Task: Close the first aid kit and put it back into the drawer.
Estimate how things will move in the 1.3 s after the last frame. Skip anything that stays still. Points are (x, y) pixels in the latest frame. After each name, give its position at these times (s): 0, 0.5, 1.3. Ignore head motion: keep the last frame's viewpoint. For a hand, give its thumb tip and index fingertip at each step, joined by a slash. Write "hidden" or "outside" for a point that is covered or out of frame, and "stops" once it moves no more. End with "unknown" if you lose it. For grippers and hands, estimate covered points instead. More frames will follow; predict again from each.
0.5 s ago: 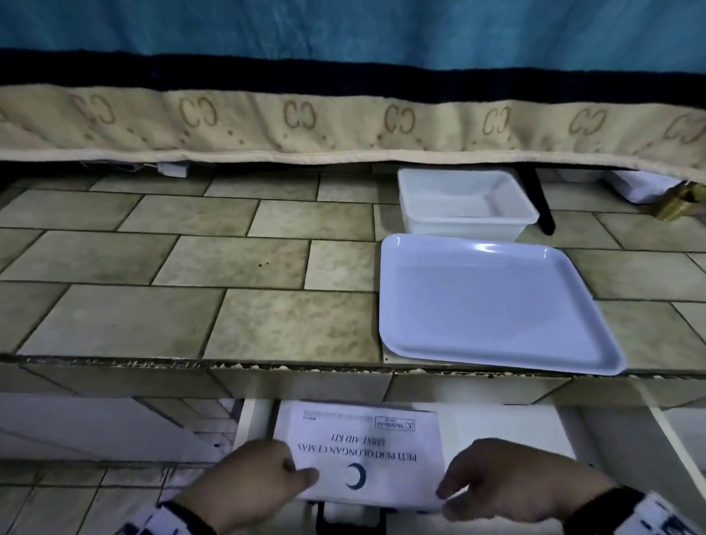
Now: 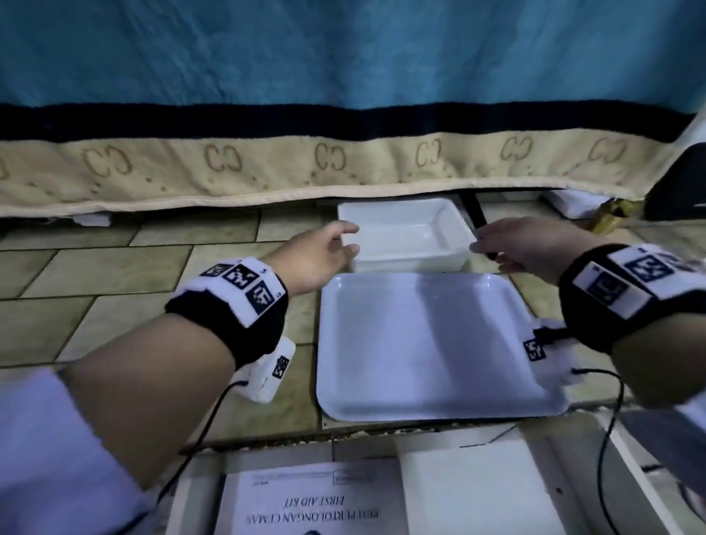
white rectangular plastic container: (406, 234) (438, 236) outside
left hand: (358, 242)/(363, 230) (372, 250)/(384, 227) outside
right hand: (468, 247)/(467, 239) (531, 230)/(527, 223) outside/(614, 521)

